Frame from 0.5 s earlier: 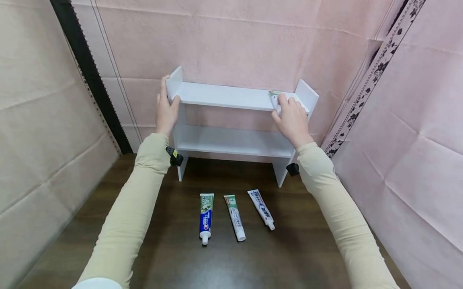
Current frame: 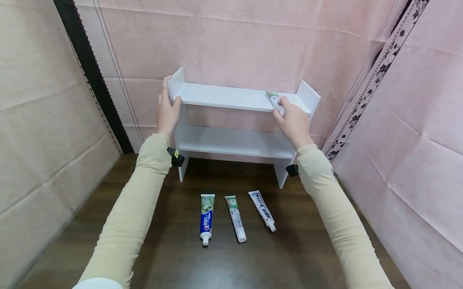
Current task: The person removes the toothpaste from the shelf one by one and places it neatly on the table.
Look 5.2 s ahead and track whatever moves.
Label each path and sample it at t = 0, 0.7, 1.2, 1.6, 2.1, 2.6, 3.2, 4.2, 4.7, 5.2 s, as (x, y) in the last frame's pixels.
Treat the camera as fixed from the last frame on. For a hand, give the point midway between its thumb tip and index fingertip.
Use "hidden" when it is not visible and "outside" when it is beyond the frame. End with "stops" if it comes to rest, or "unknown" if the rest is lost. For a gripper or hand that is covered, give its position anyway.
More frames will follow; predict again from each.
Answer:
white toothpaste tube with green end: (277, 104) (279, 107) (279, 106) (281, 106) (283, 108) (285, 110) (290, 117) (292, 128) (286, 165) (285, 193)
right hand: (275, 106) (277, 107) (278, 109) (280, 111) (282, 114) (284, 119) (288, 128) (291, 143) (288, 173) (286, 197)

